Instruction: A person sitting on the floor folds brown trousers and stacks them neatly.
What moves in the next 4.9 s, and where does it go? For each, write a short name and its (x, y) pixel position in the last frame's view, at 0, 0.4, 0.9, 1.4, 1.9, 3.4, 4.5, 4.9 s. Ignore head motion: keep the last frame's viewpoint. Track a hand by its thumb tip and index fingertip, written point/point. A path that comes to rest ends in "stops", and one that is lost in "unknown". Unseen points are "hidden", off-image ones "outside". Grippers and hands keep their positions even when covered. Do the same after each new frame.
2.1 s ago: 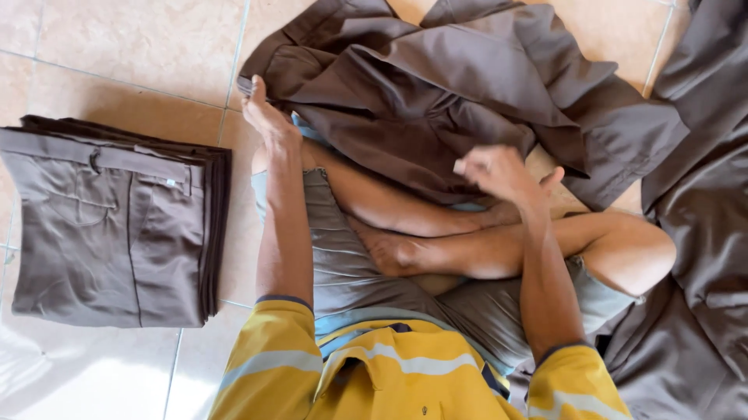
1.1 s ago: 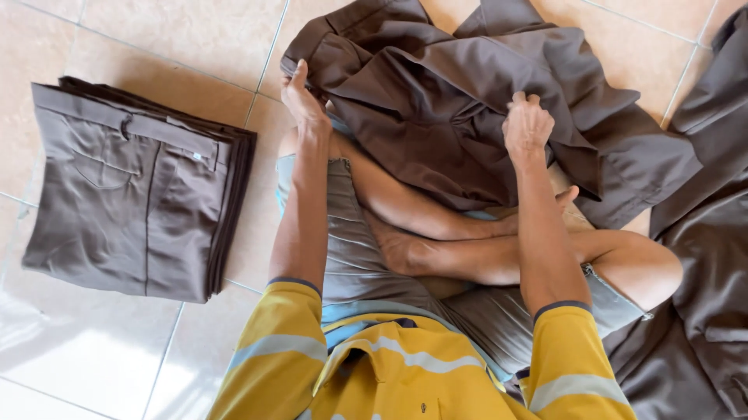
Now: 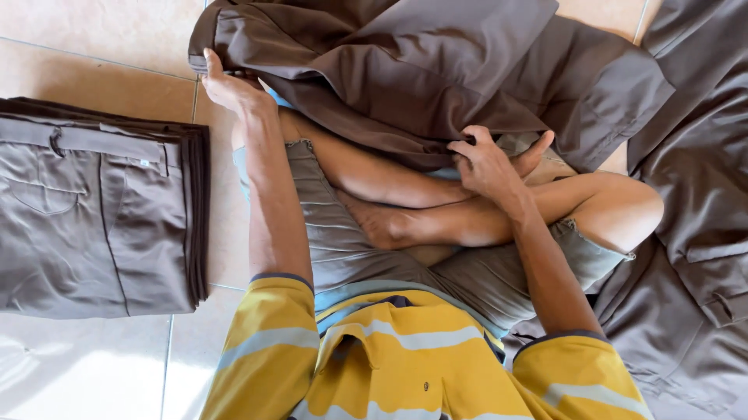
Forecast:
brown trousers: (427, 72) (430, 74) (425, 82) (421, 79) (420, 71) (400, 36) (378, 16) (372, 31)
left hand: (208, 52)/(222, 68) (207, 55)/(218, 48) (209, 53)/(219, 48) (205, 55)/(216, 51) (205, 55)/(216, 50) (232, 12)/outside (164, 73)/(171, 71) (341, 99)/(343, 60)
right hand: (479, 153)/(455, 141) (533, 143)/(518, 142) (434, 169)/(432, 151) (456, 150)/(448, 138) (485, 130)/(480, 128) (514, 67)/(515, 54) (495, 124)/(496, 103) (479, 116)/(478, 109)

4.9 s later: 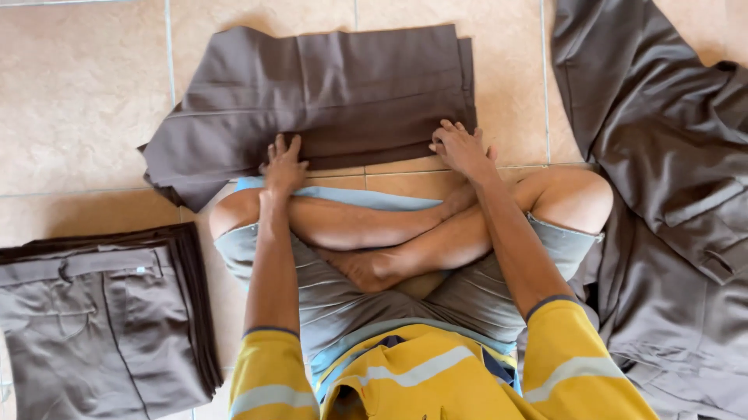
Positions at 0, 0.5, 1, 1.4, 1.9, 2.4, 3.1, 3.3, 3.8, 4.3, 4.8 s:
brown trousers: (321, 103) (323, 95) (323, 91) (326, 96) (321, 106) (330, 102) (332, 112) (331, 113) (296, 117) (300, 112) (352, 114)
left hand: (310, 165)/(303, 133) (313, 156)/(311, 150) (321, 151)/(322, 150) (328, 157)/(328, 161) (342, 162)/(339, 143) (347, 163)/(340, 130) (345, 162)/(345, 163) (340, 162)/(343, 162) (347, 166)/(360, 150) (356, 170)/(359, 153) (363, 160)/(356, 147)
right hand: (437, 145)/(434, 139) (454, 114)/(461, 112) (456, 109)/(457, 111) (475, 120)/(474, 125) (473, 123)/(484, 98) (477, 107)/(488, 105) (482, 106)/(486, 110) (482, 108)/(485, 110) (419, 79)/(416, 80) (428, 108)/(436, 107) (489, 108)/(506, 97)

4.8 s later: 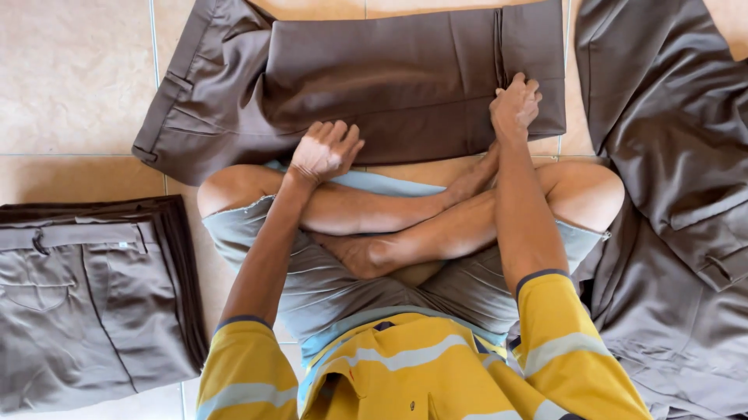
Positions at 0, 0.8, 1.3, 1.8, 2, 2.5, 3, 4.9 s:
brown trousers: (351, 91) (312, 91) (351, 89) (334, 79) (338, 78) (327, 80) (339, 81) (350, 69)
left hand: (360, 144)/(354, 130) (341, 149)/(339, 126) (317, 105)/(305, 82) (306, 95)/(285, 78) (382, 103)/(365, 100) (345, 117)/(340, 117) (380, 124)/(374, 123) (394, 150)/(394, 155)
right hand: (498, 93)/(517, 83) (476, 76)/(489, 77) (501, 81)/(532, 64) (419, 119)/(445, 80) (424, 115)/(446, 81) (488, 82)/(497, 84) (517, 77)/(527, 90) (439, 102)/(448, 106)

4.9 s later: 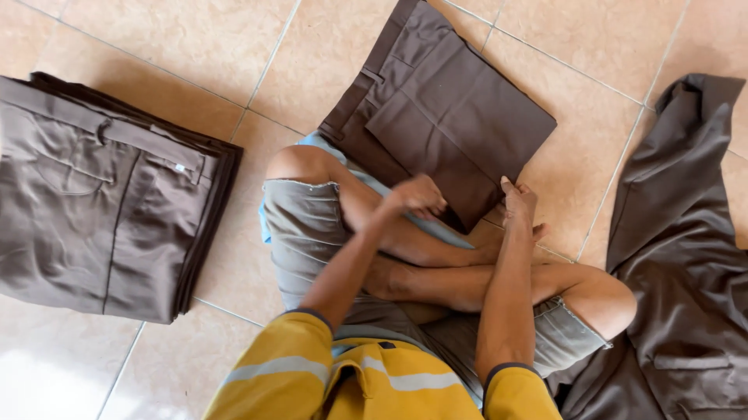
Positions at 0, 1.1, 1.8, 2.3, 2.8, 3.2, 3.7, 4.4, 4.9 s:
brown trousers: (438, 117) (443, 118) (445, 117) (401, 44) (448, 110) (456, 112) (455, 114) (475, 126) (477, 126)
left hand: (445, 198)/(442, 203) (369, 103)/(369, 76) (388, 94)/(364, 63) (482, 16)/(489, 26) (431, 190)/(430, 172) (437, 195)/(437, 183) (444, 195)/(445, 185) (389, 173)/(382, 161) (433, 139)/(423, 108)
right hand: (502, 176)/(507, 182) (487, 164)/(498, 182) (487, 164)/(500, 182) (509, 163)/(502, 184) (506, 168)/(482, 195) (489, 162)/(495, 175) (472, 180)/(493, 185) (490, 192)/(512, 182) (401, 196)/(402, 176)

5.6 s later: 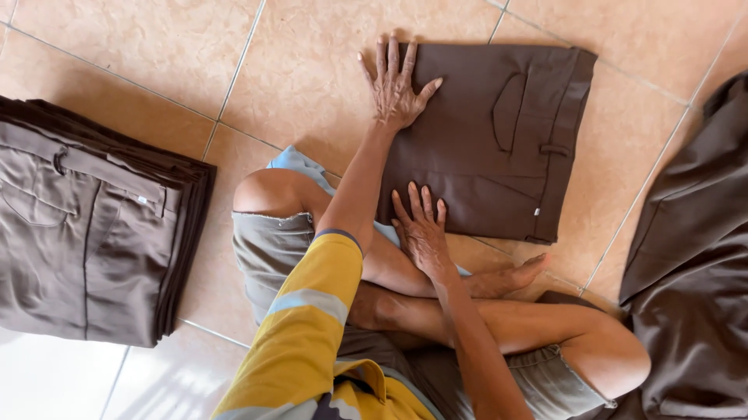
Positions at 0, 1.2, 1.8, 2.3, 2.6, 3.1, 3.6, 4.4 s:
brown trousers: (485, 140) (482, 155) (480, 153) (477, 148) (472, 157) (469, 164) (470, 165) (410, 184)
left hand: (441, 80)/(414, 39) (443, 144)/(422, 105) (445, 144)/(426, 105) (379, 135)/(370, 126) (376, 145)/(365, 137) (385, 132)/(366, 135) (391, 131)/(367, 124) (317, 147)/(312, 149)
right hand: (396, 223)/(394, 193) (531, 214)/(534, 221) (503, 195)/(535, 181) (525, 195)/(547, 195) (528, 201)/(538, 206) (535, 195)/(539, 209) (534, 194)/(538, 208) (513, 156)/(519, 162)

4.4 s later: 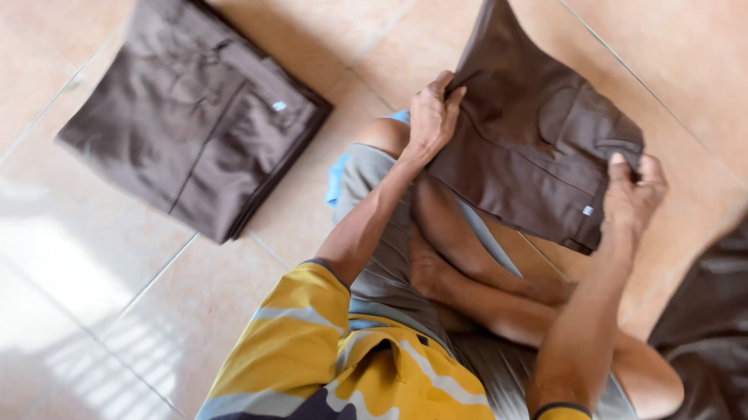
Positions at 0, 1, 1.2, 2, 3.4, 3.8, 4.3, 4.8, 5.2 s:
brown trousers: (532, 146) (190, 118) (188, 123) (249, 100) stops
brown trousers: (711, 321) (711, 321) (711, 321) (711, 321) (711, 321) (706, 383) (698, 366) (595, 200) (492, 127)
left hand: (461, 91)/(454, 92) (153, 192)/(155, 201) (157, 193)/(155, 204) (207, 186)/(171, 197) outside outside (713, 399)/(741, 377) (693, 273)/(690, 281) (473, 82)/(480, 46)
right hand: (620, 156)/(623, 163) (260, 65)/(242, 34) (262, 70)/(244, 51) (333, 81)/(335, 49) outside outside outside (668, 309)/(730, 324) (561, 233)/(560, 223)

